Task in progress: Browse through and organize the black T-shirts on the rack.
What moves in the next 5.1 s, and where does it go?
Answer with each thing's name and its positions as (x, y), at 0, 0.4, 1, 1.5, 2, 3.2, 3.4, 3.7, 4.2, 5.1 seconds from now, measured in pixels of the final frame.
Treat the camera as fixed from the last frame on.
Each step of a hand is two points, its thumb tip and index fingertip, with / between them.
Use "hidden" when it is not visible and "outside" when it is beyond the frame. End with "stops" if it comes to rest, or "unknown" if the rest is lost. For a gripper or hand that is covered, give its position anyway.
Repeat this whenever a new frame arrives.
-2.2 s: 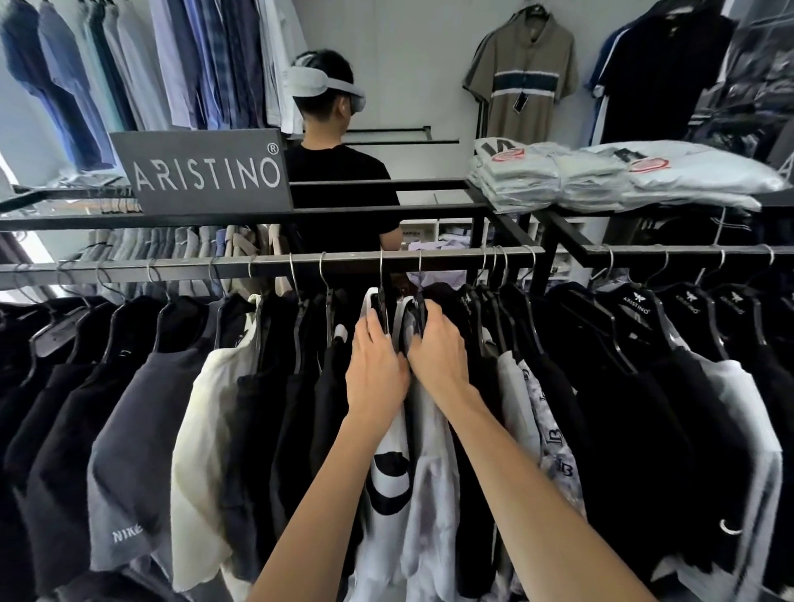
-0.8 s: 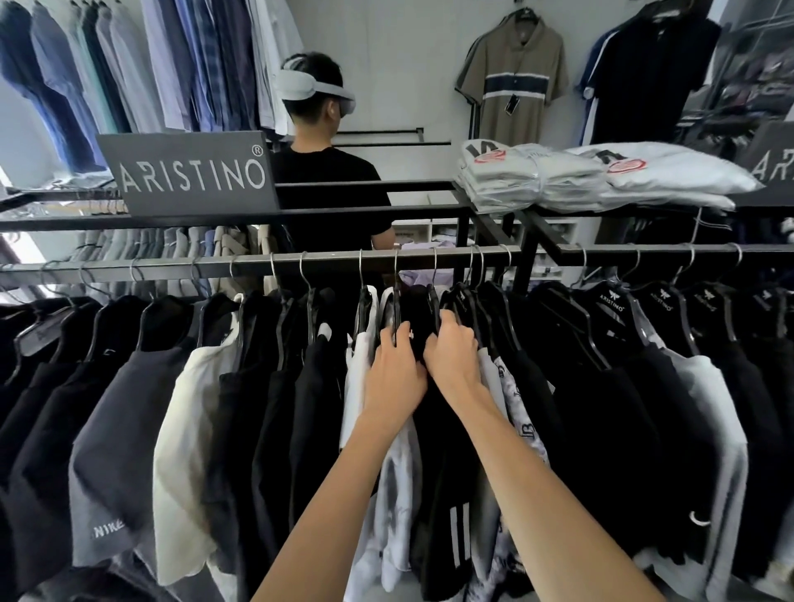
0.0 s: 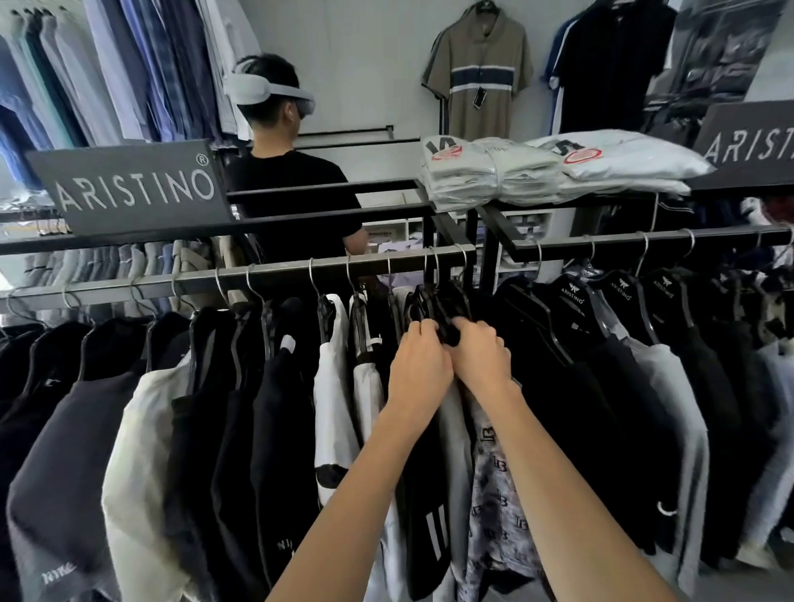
plain grey T-shirt: (454, 447) (470, 451) (479, 451) (485, 495) (464, 423) hidden hidden hidden hidden hidden
grey monogram-patterned T-shirt: (496, 490) (521, 491) (545, 499) (550, 545) outside outside outside outside outside outside
black T-shirt with chest patch: (527, 385) (534, 394) (540, 404) (572, 453) (595, 408) outside outside outside outside outside
left hand: (436, 344)/(435, 330) (453, 332)/(415, 319) (453, 335)/(444, 337) (476, 335)/(458, 299) (578, 390)/(581, 379) outside outside outside outside outside
right hand: (444, 343)/(451, 324) (468, 320)/(480, 332) (477, 332)/(491, 357) (497, 358)/(518, 386) (582, 445)/(632, 484) outside outside outside outside outside

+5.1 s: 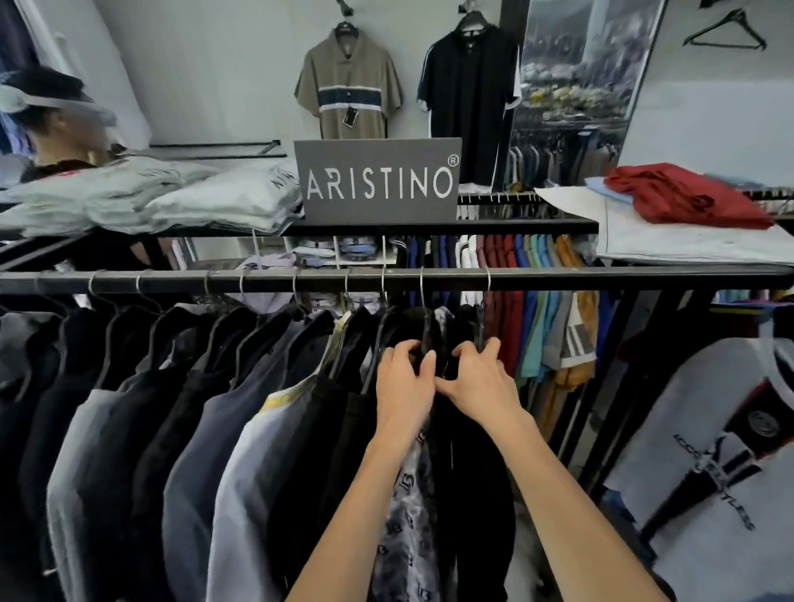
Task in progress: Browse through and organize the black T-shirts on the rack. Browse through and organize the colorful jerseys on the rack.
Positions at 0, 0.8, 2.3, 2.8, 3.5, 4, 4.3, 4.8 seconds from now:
grey monogram-patterned T-shirt: (409, 509) (383, 522) (355, 567) (398, 480) hidden hidden hidden hidden
black T-shirt with chest patch: (478, 490) (450, 487) (453, 494) (553, 447) stops
white jersey with maroon sleeves: (720, 465) (720, 465) (720, 465) (720, 465) (720, 465) outside outside (786, 505)
left hand: (430, 348)/(419, 340) (396, 385)/(367, 364) (407, 432)/(392, 381) (763, 507)/(735, 441) outside outside outside outside
right hand: (426, 372)/(460, 357) (406, 373)/(456, 343) (436, 382)/(457, 361) outside outside outside outside outside

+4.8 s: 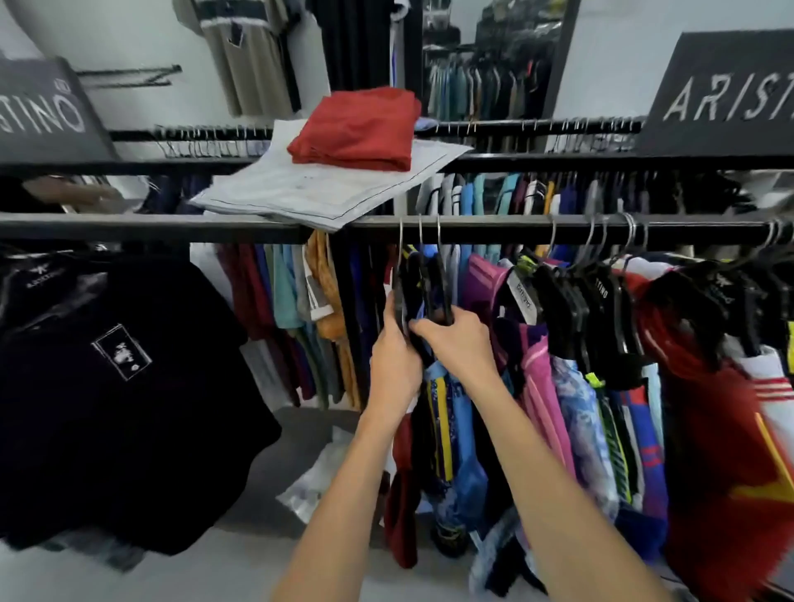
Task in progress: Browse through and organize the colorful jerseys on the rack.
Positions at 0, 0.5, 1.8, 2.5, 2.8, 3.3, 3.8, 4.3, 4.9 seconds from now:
white jersey with maroon sleeves: (401, 465) (405, 442) (394, 470) (377, 462) (380, 425) (389, 462) (355, 431) stops
blue jersey with yellow stripes: (440, 434) (464, 440) (453, 435) (449, 433) (448, 432) (466, 437) (452, 444) (424, 443) (410, 419)
light blue jersey: (469, 453) (496, 459) (480, 463) (477, 460) (473, 459) (495, 464) (480, 464) (475, 444) (463, 470)
left hand: (410, 336)/(388, 288) (408, 331)/(391, 291) (393, 375)/(411, 319) (375, 372)/(382, 313) (422, 348)/(418, 316) (378, 336)/(375, 275) (471, 329)/(443, 299) (426, 334)/(422, 327) (465, 322)/(450, 285)
right hand: (414, 321)/(423, 329) (451, 316)/(463, 335) (451, 327)/(464, 340) (452, 331)/(469, 342) (454, 300)/(467, 344) (467, 304)/(488, 345) (479, 303)/(470, 349) (486, 305)/(465, 337) (485, 311)/(473, 341)

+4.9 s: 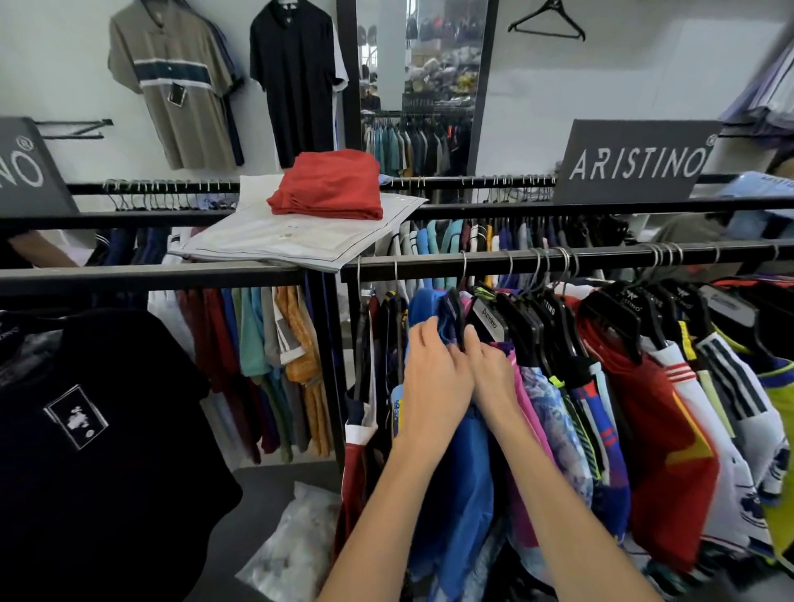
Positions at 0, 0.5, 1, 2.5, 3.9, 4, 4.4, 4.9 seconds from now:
light blue jersey: (462, 478) (498, 505) (484, 441) stops
pink jersey: (527, 416) (527, 416) (554, 481) (529, 477) (520, 526) (499, 429) stops
pale blue patterned jersey: (558, 434) (558, 434) (584, 479) (634, 448) (621, 469) (642, 487) (741, 406) (741, 406)
black jersey with neon green trim: (583, 434) hidden hidden hidden (676, 489) (670, 489) (722, 448) (770, 443)
red and blue jersey: (609, 453) (612, 443) hidden hidden (689, 426) (689, 426) (705, 476) (755, 438)
red jersey with yellow trim: (664, 447) (664, 447) (664, 447) (664, 447) (664, 447) (664, 447) (694, 436) (756, 420)
left hand: (453, 342)/(435, 312) (509, 350)/(493, 322) (540, 362)/(521, 346) (516, 377)/(495, 325) (537, 369)/(509, 324) (562, 361)/(542, 319) (626, 359)/(592, 334) (621, 344)/(606, 357)
right hand: (464, 333)/(457, 360) (532, 359)/(539, 341) (532, 356)/(548, 334) (594, 353)/(612, 323) (578, 339)/(572, 340) (596, 350)/(591, 337) (621, 352)/(639, 330) (691, 336)/(704, 327)

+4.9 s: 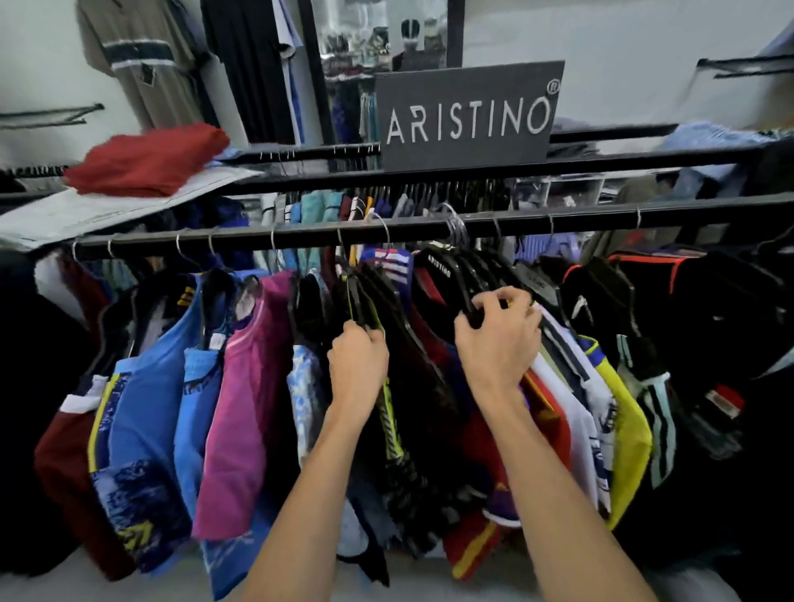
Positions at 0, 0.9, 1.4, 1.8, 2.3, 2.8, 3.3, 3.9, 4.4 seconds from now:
black jersey with neon green trim: (395, 441) (350, 447) (361, 480) (343, 405) stops
red and blue jersey: (471, 434) (456, 406) (442, 405) (439, 466) (428, 460) (404, 460) (404, 459) (387, 402) (387, 402)
empty black hanger: hidden (388, 330) (388, 330) (374, 294) (358, 285) (315, 319) (294, 317) (422, 286) outside
red jersey with yellow trim: (550, 416) (548, 420) (544, 422) (541, 440) stops
left hand: (373, 327)/(366, 340) (335, 333)/(335, 338) (379, 320)/(356, 309) (384, 326)/(371, 333) (372, 310)/(370, 324) (324, 365)/(316, 364) (296, 363)/(289, 365) (484, 409)/(427, 319) outside
right hand: (465, 320)/(478, 310) (476, 328)/(489, 317) (449, 326)/(458, 315) (407, 321)/(421, 316) (404, 317)/(415, 295) (378, 318)/(393, 285) (362, 322)/(384, 295) (413, 297)/(408, 286) outside

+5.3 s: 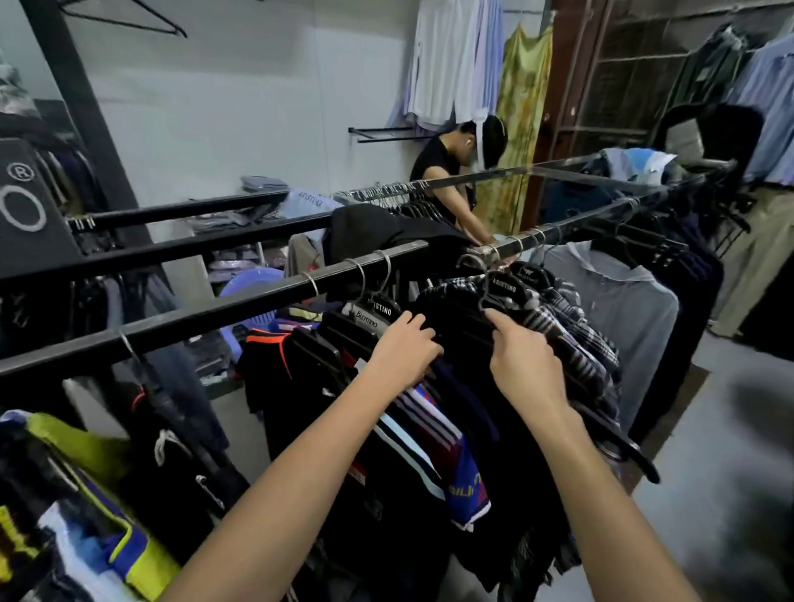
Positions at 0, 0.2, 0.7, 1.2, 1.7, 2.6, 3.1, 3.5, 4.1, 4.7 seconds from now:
empty black hanger: (509, 341) (460, 316) (467, 292) (411, 309) (409, 305) hidden hidden hidden hidden hidden
left hand: (429, 358)/(439, 348) (413, 375)/(416, 363) (411, 383)/(413, 366) (407, 381)/(410, 360) (339, 435)/(344, 396) outside outside outside outside outside
right hand: (503, 340)/(488, 307) (461, 321)/(445, 291) (477, 286)/(459, 258) (422, 310)/(413, 292) (415, 329)/(410, 319) outside outside outside outside outside

